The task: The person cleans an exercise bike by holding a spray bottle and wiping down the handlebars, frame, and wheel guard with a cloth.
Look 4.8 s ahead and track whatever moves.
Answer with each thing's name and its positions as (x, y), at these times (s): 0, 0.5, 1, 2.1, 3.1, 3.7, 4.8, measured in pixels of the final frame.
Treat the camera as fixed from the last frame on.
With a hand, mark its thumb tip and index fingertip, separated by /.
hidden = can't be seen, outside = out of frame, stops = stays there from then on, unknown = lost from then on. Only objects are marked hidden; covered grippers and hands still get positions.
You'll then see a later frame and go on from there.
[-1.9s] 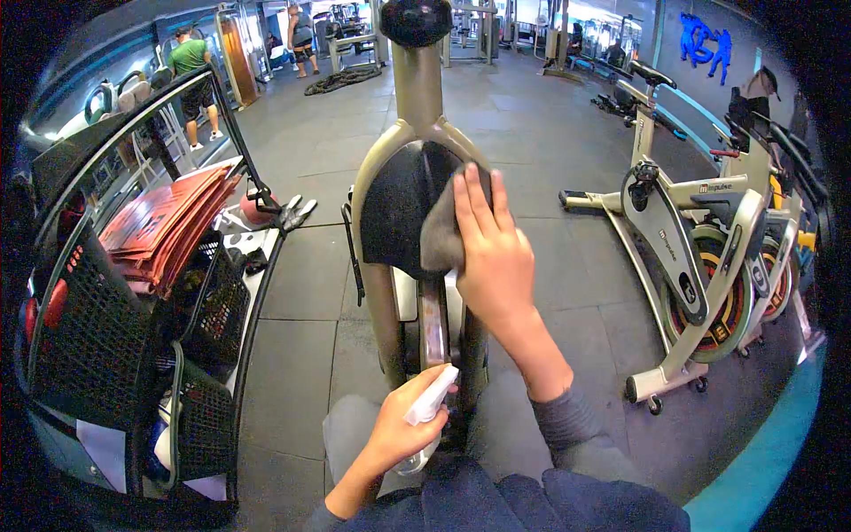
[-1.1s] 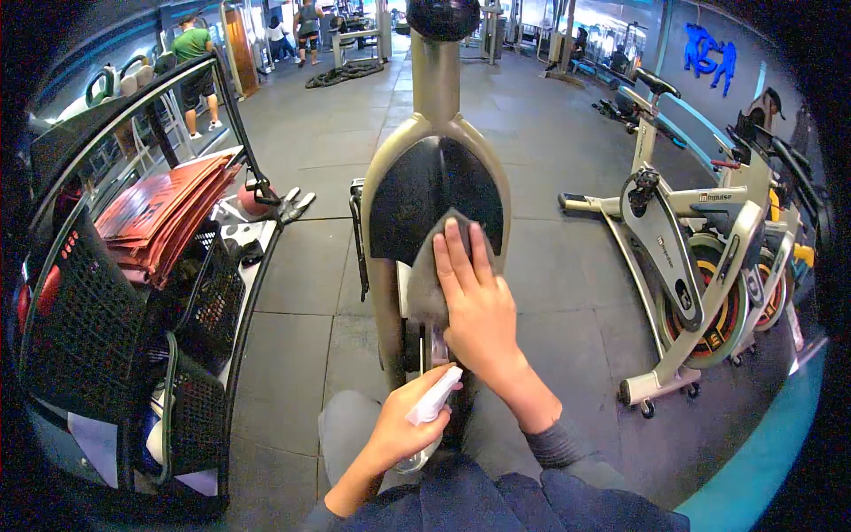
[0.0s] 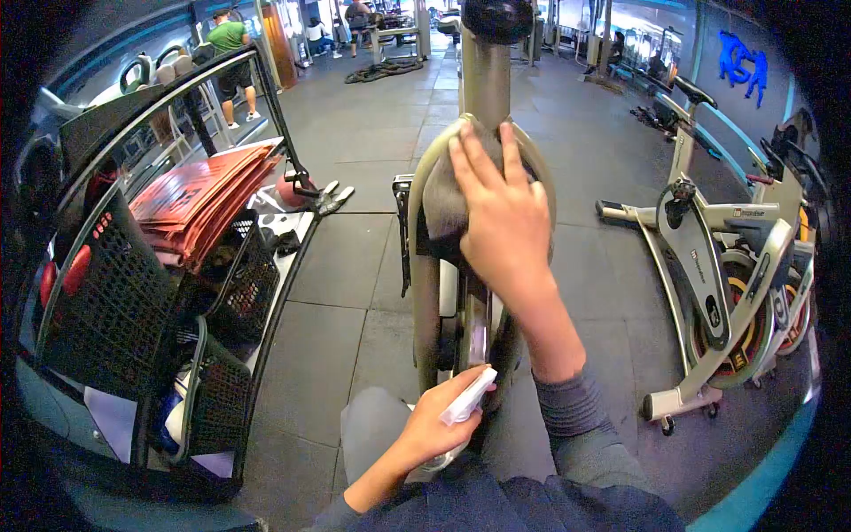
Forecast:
gray cleaning cloth: (465, 190) (486, 245) (471, 243) (469, 192) (459, 186) (475, 264) (501, 178)
right hand: (489, 205)/(458, 140) (478, 257)/(472, 207) (462, 289)/(462, 196) (440, 205)/(433, 137) (425, 202)/(411, 130) (458, 277)/(434, 255) (486, 207)/(478, 149)

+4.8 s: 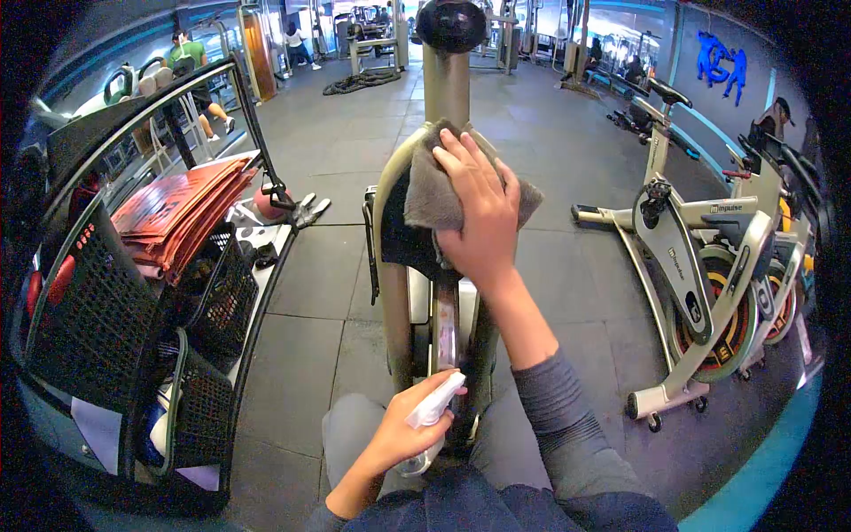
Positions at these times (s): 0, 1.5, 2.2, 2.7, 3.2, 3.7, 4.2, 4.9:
gray cleaning cloth: (459, 184) (448, 255) (444, 223) (449, 180) (455, 167) (451, 174) (436, 196) (451, 204)
right hand: (446, 212)/(435, 156) (453, 262)/(444, 222) (439, 222)/(437, 190) (430, 169)/(426, 152) (462, 172)/(460, 142) (459, 169)/(454, 148) (429, 187)/(419, 168) (397, 200)/(402, 194)

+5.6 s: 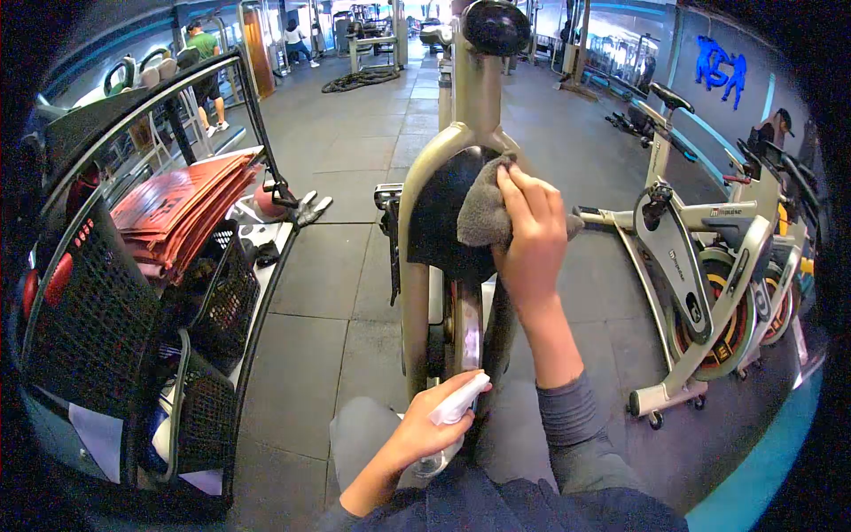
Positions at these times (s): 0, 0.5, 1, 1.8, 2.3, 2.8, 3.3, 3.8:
gray cleaning cloth: (499, 206) (477, 179) (486, 210) (483, 190) (472, 208) (484, 210) (496, 197) (482, 221)
right hand: (507, 204)/(503, 169) (452, 171)/(454, 164) (486, 201)/(480, 176) (481, 179)/(476, 164) (463, 201)/(459, 189) (483, 202)/(473, 179) (512, 207)/(499, 164) (492, 238)/(484, 183)

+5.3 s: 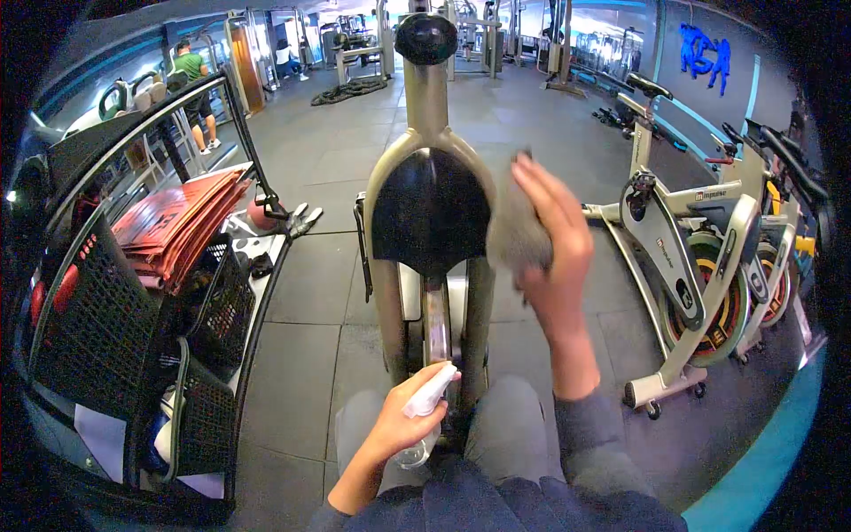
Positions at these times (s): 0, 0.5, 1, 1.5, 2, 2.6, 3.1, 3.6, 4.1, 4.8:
gray cleaning cloth: (519, 223) (482, 273) (456, 192) (450, 274) (468, 181) (445, 299) (430, 197) (426, 319) (415, 235) (419, 195)
right hand: (518, 230)/(511, 176) (491, 275)/(481, 245) (472, 204)/(456, 152) (456, 277)/(450, 242) (483, 197)/(466, 136) (444, 306)/(428, 282) (425, 195)/(409, 174) (432, 323)/(409, 304) (399, 236)/(392, 207) (389, 189)/(377, 159)

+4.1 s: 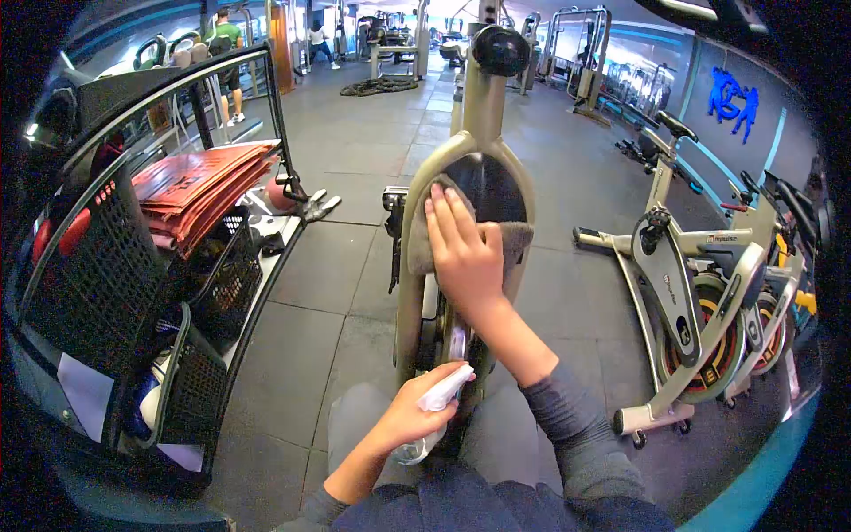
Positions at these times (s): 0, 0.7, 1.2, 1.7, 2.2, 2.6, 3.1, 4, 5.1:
gray cleaning cloth: (455, 234) (465, 196) (427, 239) (452, 293) (457, 241) (429, 265) (453, 250) (442, 302) (463, 232)
right hand: (439, 232)/(437, 204) (437, 185)/(430, 155) (418, 240)/(403, 220) (436, 298)/(429, 281) (422, 237)/(419, 213) (439, 273)/(402, 249) (434, 253)/(422, 229) (414, 303)/(405, 277) (466, 230)/(453, 195)

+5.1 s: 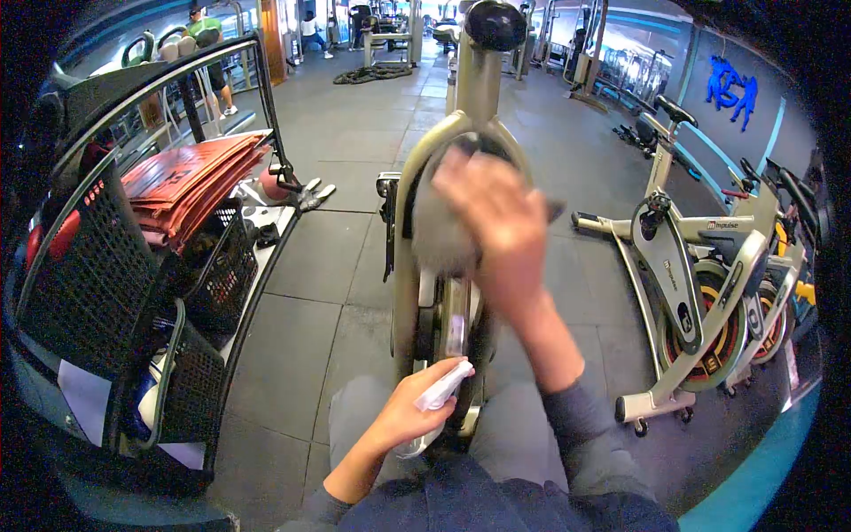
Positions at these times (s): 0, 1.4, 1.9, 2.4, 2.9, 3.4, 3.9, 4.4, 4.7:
gray cleaning cloth: (459, 215) (485, 276) (495, 212) (503, 161) (497, 220) (516, 226) (464, 195) (486, 117) (472, 155)
right hand: (462, 214)/(448, 176) (493, 286)/(480, 238) (502, 223)/(499, 178) (515, 173)/(503, 121) (505, 242)/(509, 185) (533, 244)/(521, 187) (426, 192)/(423, 174) (476, 117)/(470, 79) (465, 183)/(471, 114)

